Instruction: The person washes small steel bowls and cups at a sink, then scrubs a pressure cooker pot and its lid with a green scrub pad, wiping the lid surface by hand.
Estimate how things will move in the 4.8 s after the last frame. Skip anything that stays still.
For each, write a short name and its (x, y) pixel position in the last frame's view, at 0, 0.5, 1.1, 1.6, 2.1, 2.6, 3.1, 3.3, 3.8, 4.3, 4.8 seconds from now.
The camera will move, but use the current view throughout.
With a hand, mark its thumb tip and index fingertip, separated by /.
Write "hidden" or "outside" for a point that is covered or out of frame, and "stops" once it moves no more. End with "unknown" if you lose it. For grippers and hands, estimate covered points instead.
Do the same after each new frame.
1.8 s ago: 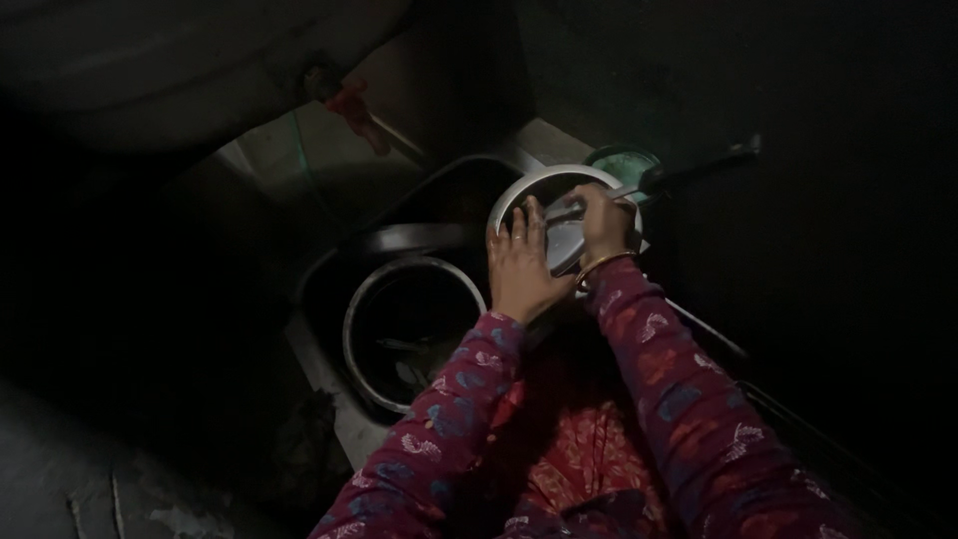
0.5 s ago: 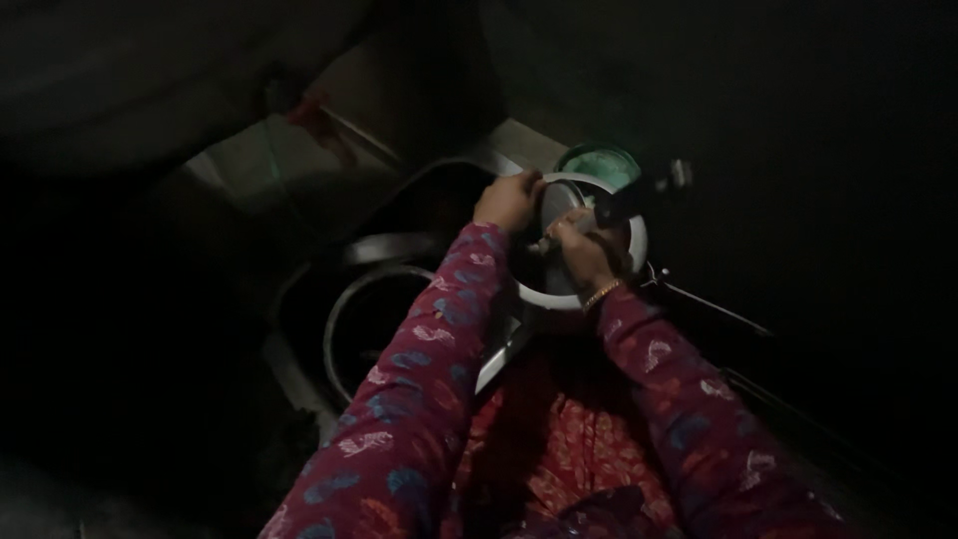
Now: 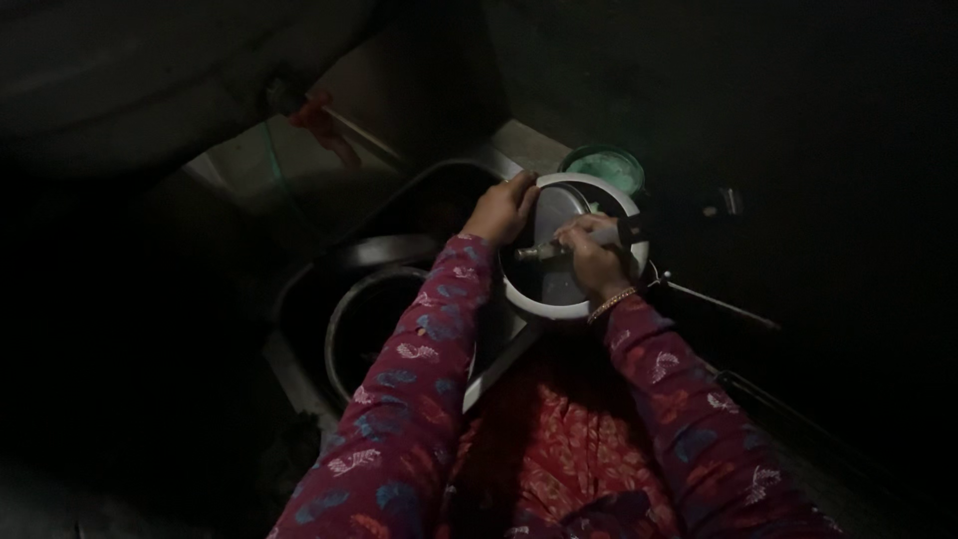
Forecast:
pressure cooker pot: (573, 250) (567, 246) (564, 243) (564, 245) (567, 249) (573, 246) (571, 251) (569, 257) (557, 266) (564, 260) (565, 254)
pressure cooker lid with long handle: (561, 243) (553, 240) (547, 238) (558, 240) (559, 244) (552, 245) (550, 253) (550, 254) (551, 264) (549, 263) (551, 252)
green scrub pad: (596, 211) (590, 212) (582, 213) (586, 216) (589, 220) (593, 223) (598, 229) (599, 231) (606, 232) (609, 229) (612, 225)
left hand: (537, 188)/(537, 175) (512, 207)/(532, 168) (503, 199)/(507, 179) (501, 238)/(489, 223) (494, 247)/(489, 201) (500, 228)/(506, 182) (499, 225)/(508, 185) (505, 225)/(513, 190) (524, 246)/(525, 191) (495, 246)/(491, 209) (508, 228)/(510, 192)
right hand: (570, 230)/(562, 237) (565, 239)/(555, 242) (561, 239)/(550, 244) (586, 220)/(571, 230) (584, 224)/(570, 234) (573, 254)/(565, 249) (579, 248)/(580, 215) (575, 243)/(577, 219) (591, 245)/(585, 227) stops

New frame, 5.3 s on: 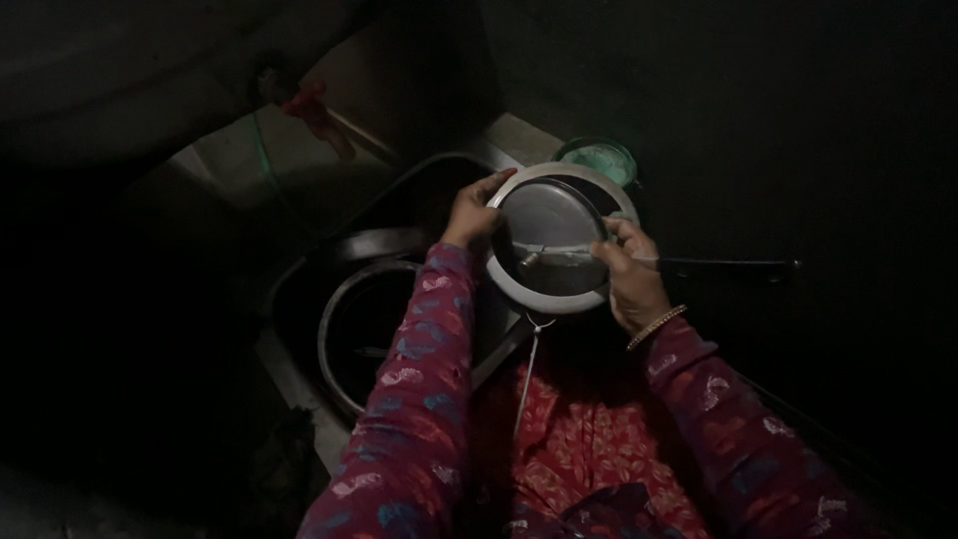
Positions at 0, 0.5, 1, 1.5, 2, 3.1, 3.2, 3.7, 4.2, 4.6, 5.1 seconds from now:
pressure cooker pot: (561, 246) (572, 239) (561, 249) (572, 253) (568, 257) (559, 260) (560, 261) (566, 263) (570, 264) (560, 268) (562, 317)
pressure cooker lid with long handle: (549, 241) (557, 231) (553, 236) (557, 243) (551, 251) (546, 252) (544, 252) (554, 250) (555, 245) (537, 229) (521, 211)
green scrub pad: (614, 223) hidden hidden hidden (606, 222) (608, 216) (603, 216) (616, 211) (641, 206) (682, 183) (735, 154)
left hand: (503, 217)/(513, 175) (545, 238)/(492, 200) (579, 296)/(491, 218) (576, 314)/(496, 222) (491, 234)/(484, 206) (497, 231)/(501, 197) (497, 230)/(499, 196) (528, 229)/(516, 207) (521, 195)/(523, 192) (511, 172)/(516, 171) (491, 149)/(486, 150)
right hand: (594, 242)/(592, 223) (594, 235)/(596, 225) (588, 231)/(588, 226) (586, 235)/(585, 229) (588, 246)/(588, 228) (603, 242)/(587, 227) (596, 241)/(581, 227) (601, 229)/(595, 212) (659, 196)/(659, 192) (679, 183)/(700, 188) (736, 127)/(767, 122)

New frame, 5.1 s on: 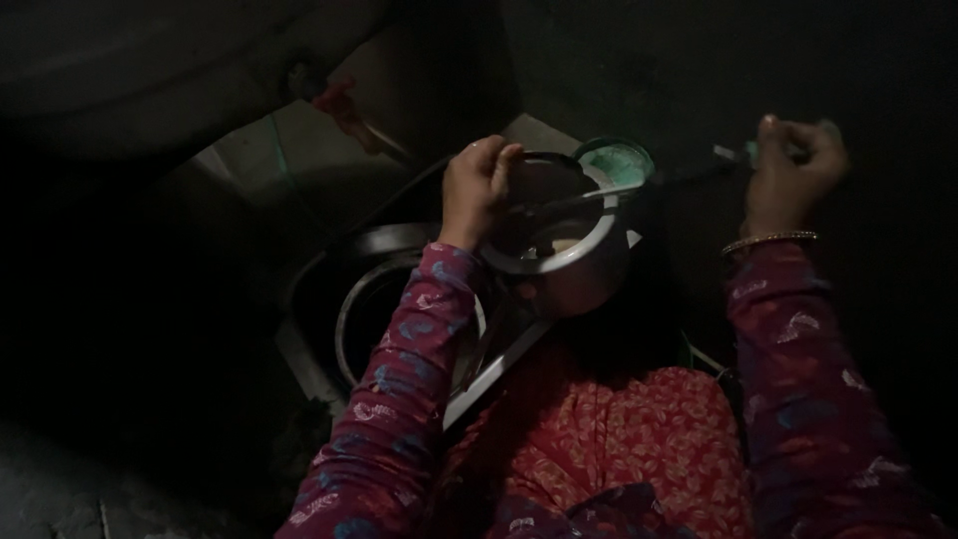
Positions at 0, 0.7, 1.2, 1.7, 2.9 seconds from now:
pressure cooker lid with long handle: (542, 207) (552, 185) (561, 194) (591, 235) (585, 236)
green scrub pad: (759, 153) (516, 161) (530, 168) (579, 197) (596, 241)
left hand: (514, 145)/(509, 147) (477, 134)/(489, 150) (480, 150)/(495, 180) (583, 195)/(583, 176) (654, 315)/(630, 244)
right hand: (760, 125)/(792, 121) (527, 183)/(516, 121) (624, 170)/(615, 174) (633, 234)/(622, 225) (680, 208)/(617, 211)

